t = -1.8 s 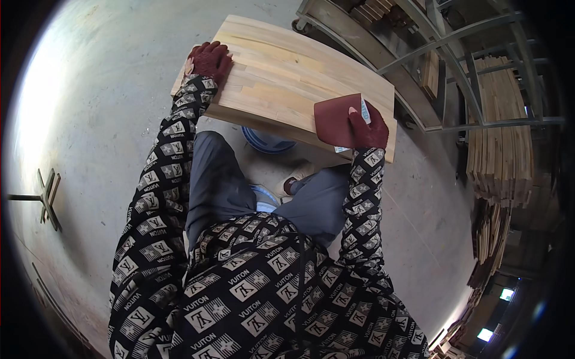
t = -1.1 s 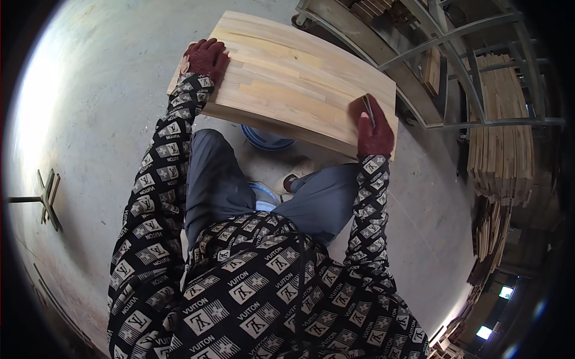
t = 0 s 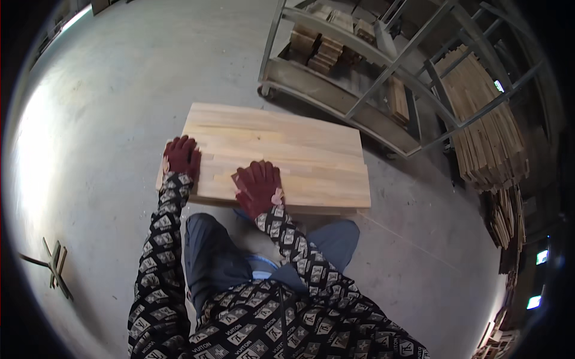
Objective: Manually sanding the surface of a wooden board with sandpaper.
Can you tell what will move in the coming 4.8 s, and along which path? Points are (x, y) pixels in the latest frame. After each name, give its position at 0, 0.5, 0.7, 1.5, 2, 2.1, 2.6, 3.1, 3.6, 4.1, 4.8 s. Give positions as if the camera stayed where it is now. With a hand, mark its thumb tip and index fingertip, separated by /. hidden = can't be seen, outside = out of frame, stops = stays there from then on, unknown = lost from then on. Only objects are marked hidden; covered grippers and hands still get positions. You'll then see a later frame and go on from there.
dark red folded sandpaper sheet: (253, 180) (330, 178) (254, 178) (250, 175) (286, 171) (244, 173) (345, 177) (319, 170) (260, 171) (335, 171) (333, 175)
left hand: (196, 151)/(192, 141) (198, 152)/(194, 142) (198, 152)/(195, 142) (198, 151)/(194, 144) (198, 150)/(194, 142) (197, 150)/(193, 143) (191, 150)/(184, 141) (189, 149)/(185, 142) (187, 144)/(183, 135) stops
right hand: (246, 193)/(247, 169) (312, 183)/(322, 169) (247, 188)/(252, 168) (241, 186)/(244, 166) (273, 180)/(281, 161) (238, 182)/(243, 162) (331, 180)/(342, 168) (305, 174)/(310, 160) (251, 181)/(257, 162) (322, 173)/(330, 161) (320, 178)/(330, 167)

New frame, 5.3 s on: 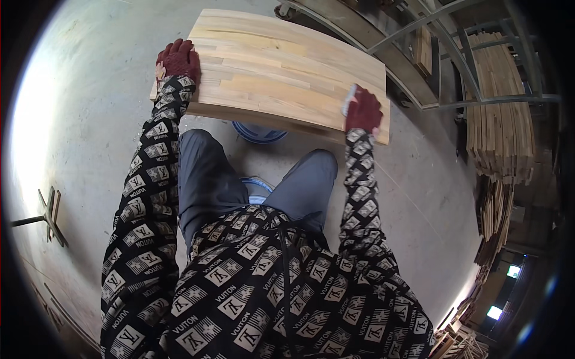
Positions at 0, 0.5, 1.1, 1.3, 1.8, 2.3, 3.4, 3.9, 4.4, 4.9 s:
dark red folded sandpaper sheet: (359, 101) (280, 81) (309, 86) (284, 88) (354, 120) (353, 109) (263, 101) (364, 114) (307, 133) (294, 143)
left hand: (193, 51)/(188, 41) (191, 50)/(188, 42) (191, 50)/(189, 43) (192, 51)/(189, 43) (192, 49)/(189, 41) (192, 49)/(189, 41) (192, 48)/(189, 40) (196, 46)/(193, 38) (298, 117)/(292, 93) (294, 127)/(278, 103)
right hand: (348, 100)/(357, 90) (269, 86)/(278, 70) (293, 91)/(311, 73) (275, 96)/(285, 76) (336, 139)/(349, 104) (344, 121)/(349, 101) (257, 119)/(260, 94) (359, 120)/(359, 115) (327, 121)/(313, 124) (317, 126)/(306, 117)

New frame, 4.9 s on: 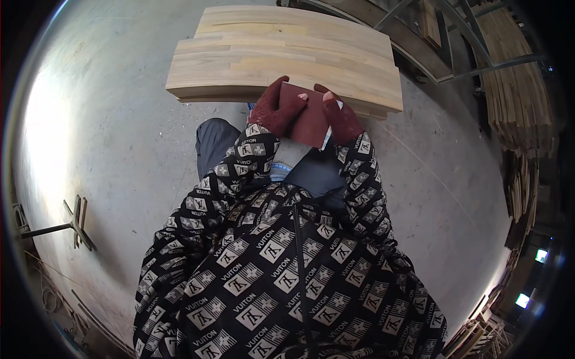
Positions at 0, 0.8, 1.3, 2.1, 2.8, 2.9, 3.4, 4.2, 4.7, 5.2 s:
dark red folded sandpaper sheet: (305, 116) (300, 121) (304, 127) (365, 87) (392, 98) (385, 93) (357, 83) (379, 95) (280, 59) (324, 64)
left hand: (302, 98)/(285, 80) (283, 105)/(276, 98) (285, 117)/(285, 106) (219, 49)/(205, 33) (214, 52)/(206, 44) (214, 51)/(206, 43) (215, 51)/(207, 47) (209, 52)/(204, 42) stops
right hand: (325, 96)/(314, 91) (326, 110)/(321, 105) (318, 123)/(307, 114) (361, 89)/(362, 71) (377, 102)/(382, 86) (363, 93)/(374, 78) (338, 92)/(343, 69) (360, 95)/(369, 78) (271, 73)/(274, 54) (305, 71)/(315, 54)

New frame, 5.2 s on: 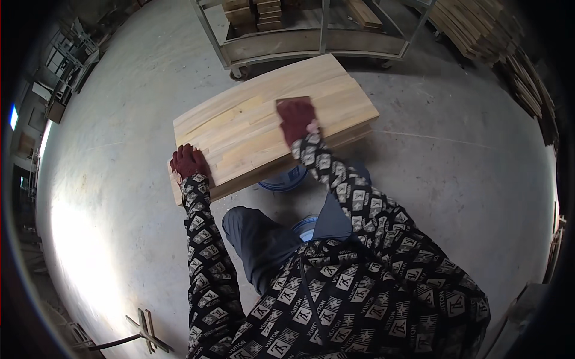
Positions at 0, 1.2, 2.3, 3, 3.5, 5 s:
dark red folded sandpaper sheet: (295, 112) (360, 98) (274, 136) (279, 133) (351, 99) (343, 83)
left hand: (197, 150)/(189, 145) (249, 205)/(245, 196) (392, 273)/(402, 238) (199, 140)/(186, 136) (197, 141)/(188, 138) (195, 143)/(186, 141)
right hand: (283, 127)/(283, 108) (347, 109)/(344, 90) (275, 155)/(266, 138) (274, 151)/(270, 128) (335, 114)/(334, 96) (330, 92)/(328, 79)

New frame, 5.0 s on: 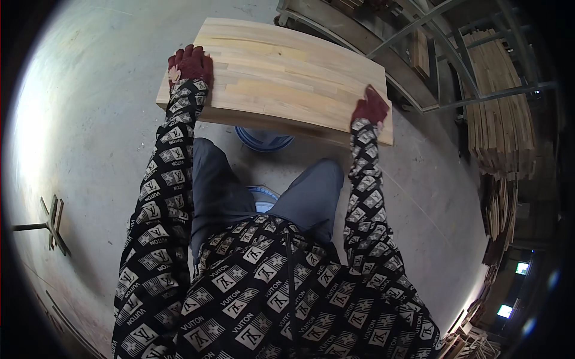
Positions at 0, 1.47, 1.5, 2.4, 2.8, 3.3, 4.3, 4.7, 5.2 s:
dark red folded sandpaper sheet: (376, 101) (372, 116) (361, 112) (280, 108) (386, 124) (306, 84) (384, 120) (283, 101) (341, 88)
right hand: (359, 100)/(366, 88) (350, 118)/(365, 106) (336, 116)/(353, 103) (273, 123)/(277, 102) (373, 127)/(377, 113) (299, 96)/(302, 77) (369, 123)/(375, 109) (277, 119)/(278, 97) (326, 97)/(336, 82)

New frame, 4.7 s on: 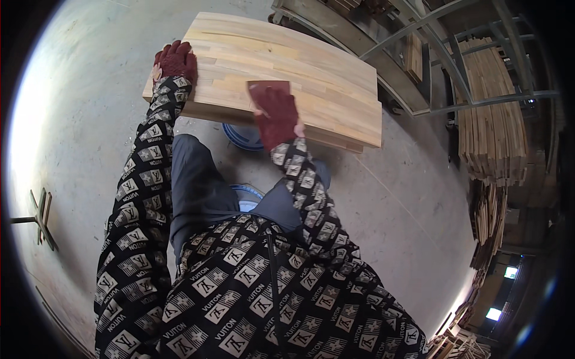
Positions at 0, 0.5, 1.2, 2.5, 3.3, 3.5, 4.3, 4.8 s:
dark red folded sandpaper sheet: (270, 99) (330, 87) (326, 107) (373, 121) (260, 95) (298, 106) (293, 87) (173, 56)
left hand: (191, 54)/(187, 44) (190, 53)/(186, 45) (189, 53)/(185, 43) (191, 54)/(187, 46) (266, 116)/(277, 99) (301, 126)/(314, 110) (296, 103)/(301, 87) (192, 62)/(188, 49)
right hand: (263, 117)/(266, 94) (315, 96)/(326, 81) (307, 115)/(318, 99) (359, 123)/(365, 110) (309, 81)/(317, 66) (323, 89)/(329, 76) (320, 93)/(327, 80) (321, 93)/(328, 79)

